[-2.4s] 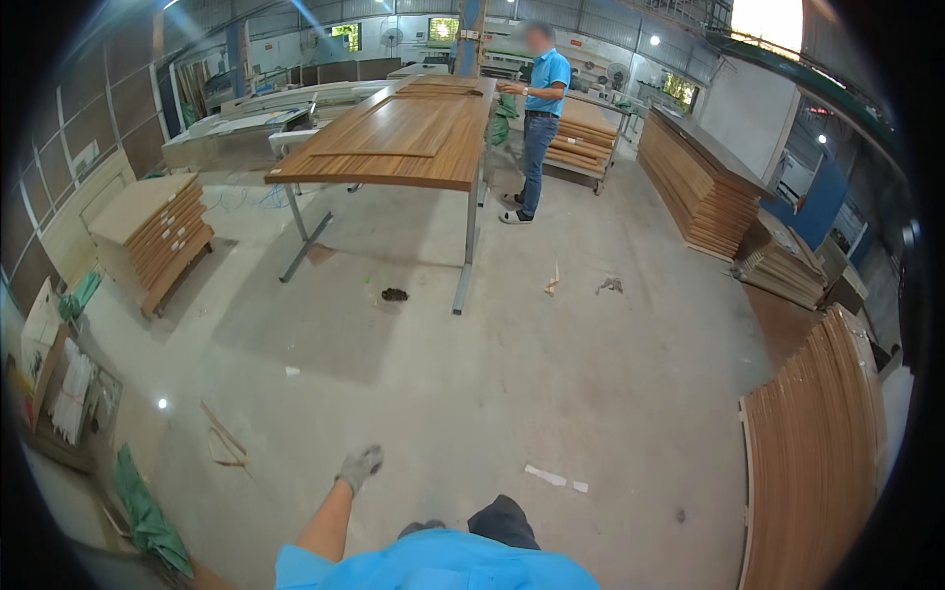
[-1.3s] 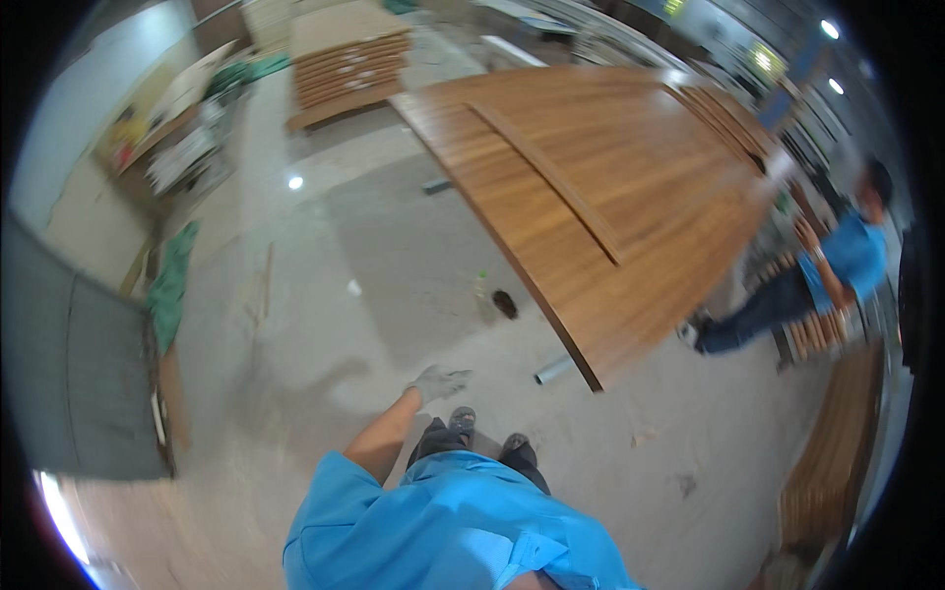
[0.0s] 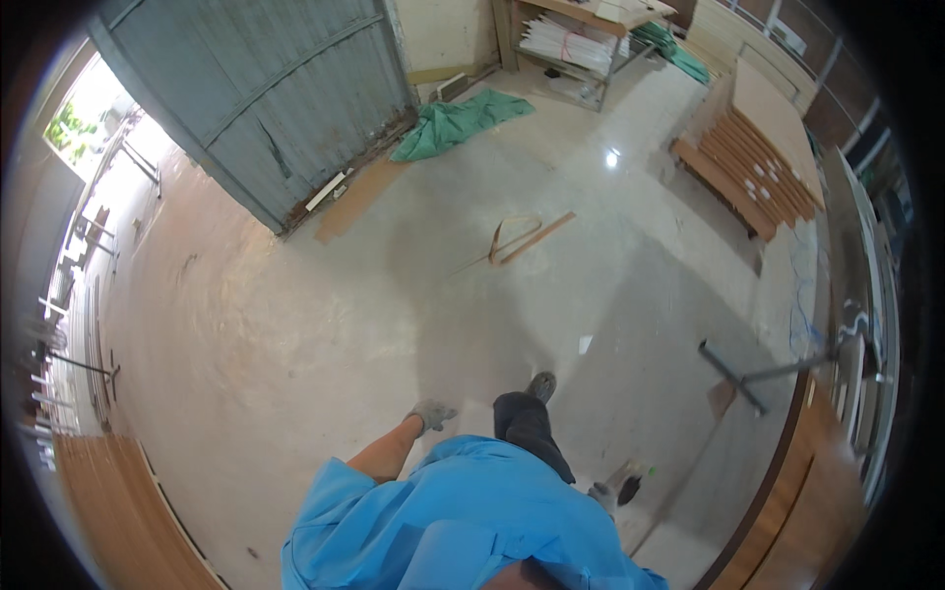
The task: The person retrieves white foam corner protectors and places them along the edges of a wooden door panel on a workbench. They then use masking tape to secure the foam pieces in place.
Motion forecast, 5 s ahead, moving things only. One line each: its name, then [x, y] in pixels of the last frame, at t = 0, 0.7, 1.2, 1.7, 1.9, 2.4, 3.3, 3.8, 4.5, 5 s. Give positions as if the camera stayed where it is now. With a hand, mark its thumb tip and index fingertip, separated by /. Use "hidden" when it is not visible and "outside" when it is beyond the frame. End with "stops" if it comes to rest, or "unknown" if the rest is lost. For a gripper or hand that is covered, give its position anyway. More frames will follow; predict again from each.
left hand: [454, 412]/[450, 410] [609, 179]/[637, 162] [605, 346]/[618, 345] outside outside outside outside outside unknown
right hand: [598, 480]/[594, 483] [622, 228]/[624, 232] [669, 394]/[669, 357] [414, 584]/[428, 580] outside outside outside outside unknown

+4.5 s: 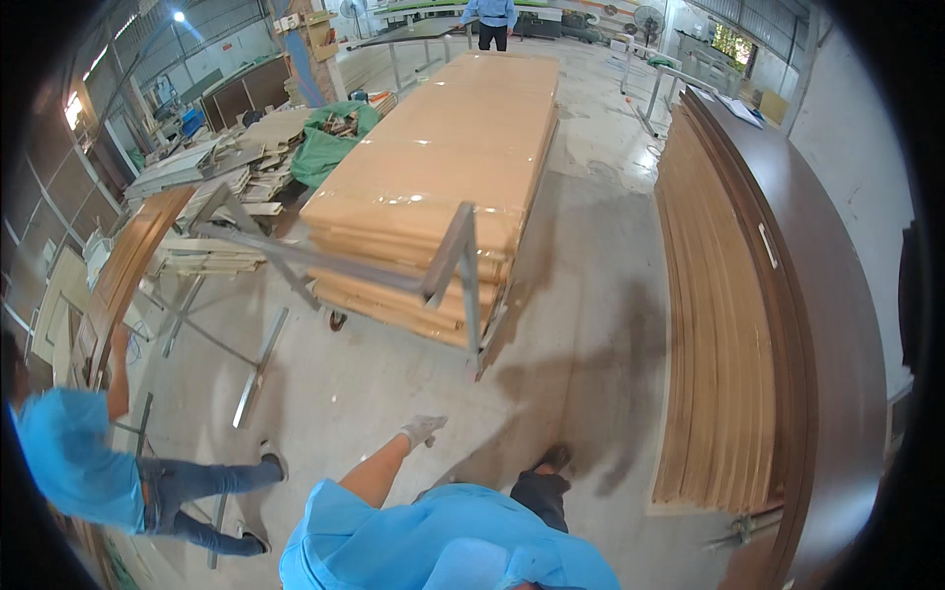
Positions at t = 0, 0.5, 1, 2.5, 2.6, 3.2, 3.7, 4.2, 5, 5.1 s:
left hand: [442, 426]/[441, 424] [518, 360]/[513, 369] [567, 190]/[557, 188] [549, 81]/[538, 82] [549, 82]/[538, 83] [536, 78]/[536, 84] [531, 70]/[529, 74] [523, 70]/[528, 74] [461, 62]/[465, 65] [460, 61]/[464, 64]
right hand: [566, 546]/[565, 552] [665, 319]/[664, 324] [643, 266]/[645, 276] [639, 136]/[640, 137] [632, 113]/[633, 115] [607, 92]/[608, 93] [560, 59]/[562, 60] [517, 62]/[518, 65] [416, 70]/[418, 71] [411, 76]/[413, 77]

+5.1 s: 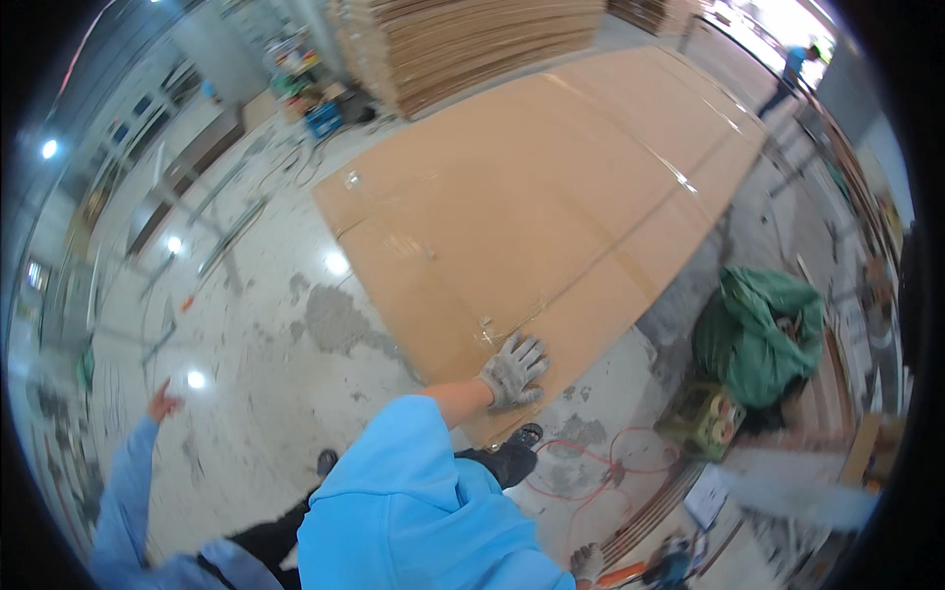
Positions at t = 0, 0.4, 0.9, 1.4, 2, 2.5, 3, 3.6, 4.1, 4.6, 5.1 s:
roll of masking tape: [716, 432] [716, 432] [716, 432] [716, 432] [713, 437] [725, 448] [668, 423] [595, 397] [471, 338] [443, 304] [390, 219]
left hand: [539, 392]/[546, 358] [553, 378]/[549, 350] [588, 330]/[580, 307] [566, 320]/[555, 293] [558, 318]/[544, 290] [544, 319]/[535, 296] [604, 321]/[584, 297] [409, 498]/[396, 493] [385, 533]/[387, 533] [279, 432]/[287, 432] [281, 386]/[285, 391]
right hand: [596, 544]/[589, 544] [622, 456]/[617, 458] [667, 463]/[662, 462] [708, 426]/[709, 427] [711, 446]/[712, 446] [723, 451]/[722, 454] [668, 427]/[666, 430] [596, 415]/[596, 413] [472, 360]/[479, 349] [442, 326]/[450, 317] [390, 242]/[395, 233]

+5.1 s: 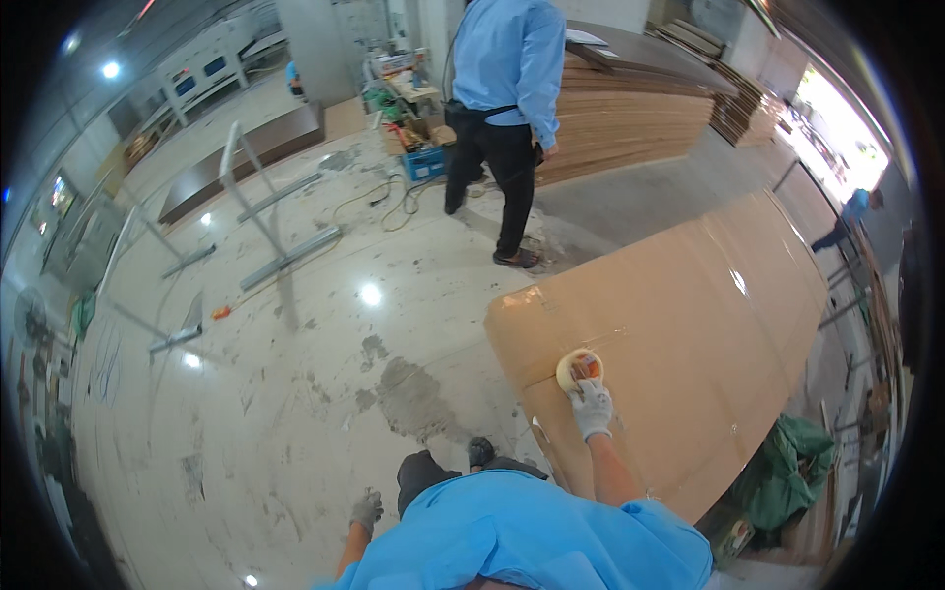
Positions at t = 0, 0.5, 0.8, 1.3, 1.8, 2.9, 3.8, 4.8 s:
roll of masking tape: [580, 372] [568, 312] [559, 314] [591, 277] [625, 173] [724, 149] [760, 149] [804, 167]
left hand: [377, 492]/[380, 497] [347, 406]/[346, 408] [359, 305]/[361, 308] [426, 221]/[429, 223] [512, 162]/[510, 169] [637, 149]/[632, 151] [702, 149]/[699, 151] [746, 156]/[744, 157]
right hand: [571, 394]/[578, 386] [551, 330]/[562, 327] [539, 328]/[550, 327] [576, 280]/[582, 290] [638, 185]/[626, 184] [726, 152]/[722, 157] [761, 151]/[757, 155] [804, 167]/[802, 171]

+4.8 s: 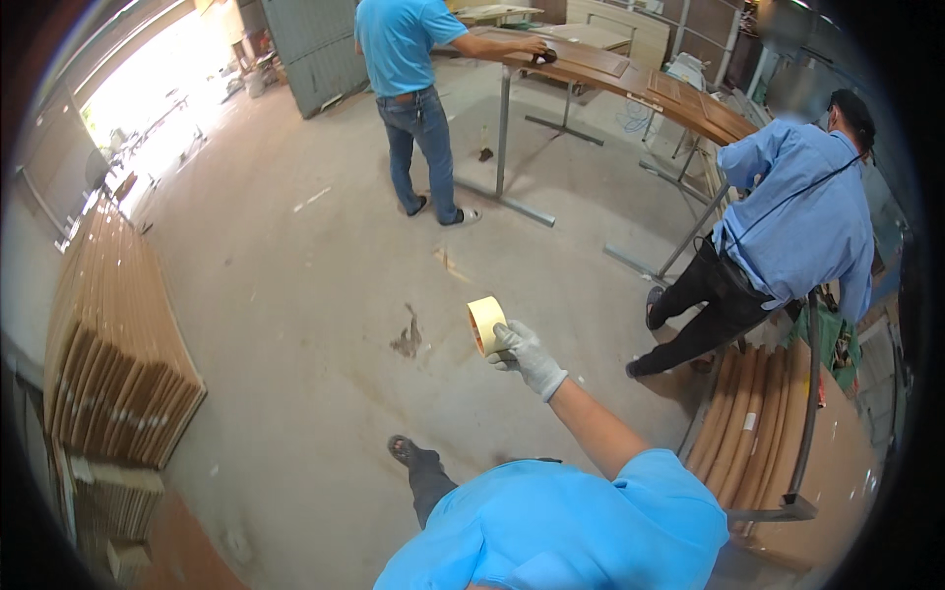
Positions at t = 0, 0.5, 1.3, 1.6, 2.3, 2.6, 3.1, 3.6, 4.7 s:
roll of masking tape: [487, 324] [443, 258] [354, 146] [360, 106] [459, 26] [495, 37] [485, 27] [482, 22] hidden
left hand: [402, 529]/[406, 533] [270, 319]/[275, 327] [280, 247]/[280, 251] [283, 169]/[283, 172] [330, 133]/[331, 138] [346, 86]/[347, 90] [380, 89]/[380, 94] [411, 55]/[413, 58] [417, 72]/[415, 75]
right hand: [499, 324]/[491, 332] [442, 257]/[446, 263] [354, 145]/[356, 153] [359, 108]/[362, 112] [455, 27]/[462, 27] [492, 37]/[498, 38] [487, 24]/[491, 26] [472, 49]/[476, 53] [470, 61]/[471, 64]

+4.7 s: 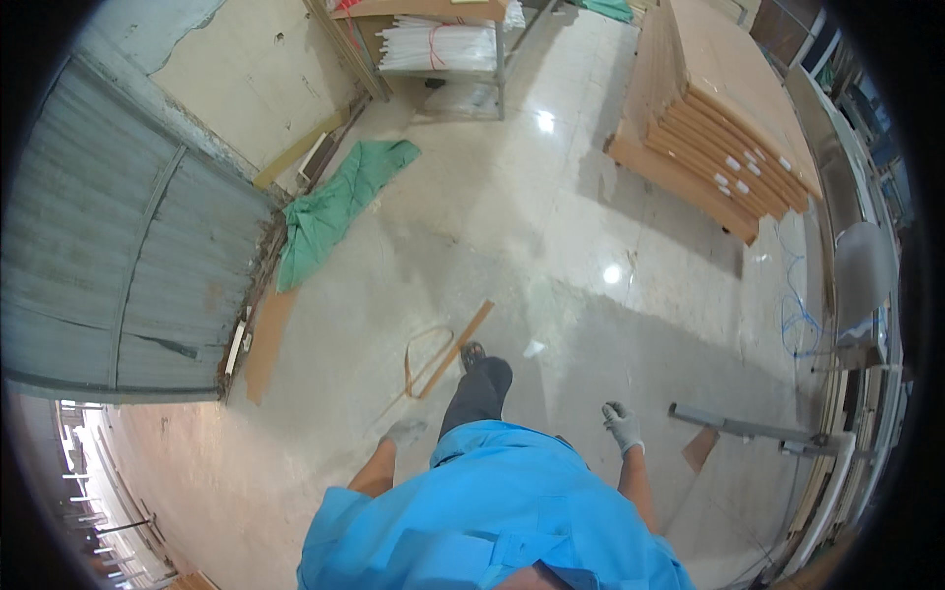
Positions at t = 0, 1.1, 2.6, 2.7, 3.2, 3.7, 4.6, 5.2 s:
left hand: [426, 428]/[421, 427] [399, 203]/[401, 208] [460, 47]/[468, 63] [462, 47]/[460, 65] [449, 57]/[441, 68] [429, 56]/[425, 55] [450, 61]/[454, 68] [446, 62]/[447, 70]
right hand: [606, 408]/[605, 409] [498, 74]/[508, 74] [470, 45]/[480, 58] [470, 46]/[481, 60] [460, 51]/[463, 60] [480, 57]/[482, 65] [452, 76]/[463, 80] [457, 58]/[461, 73]

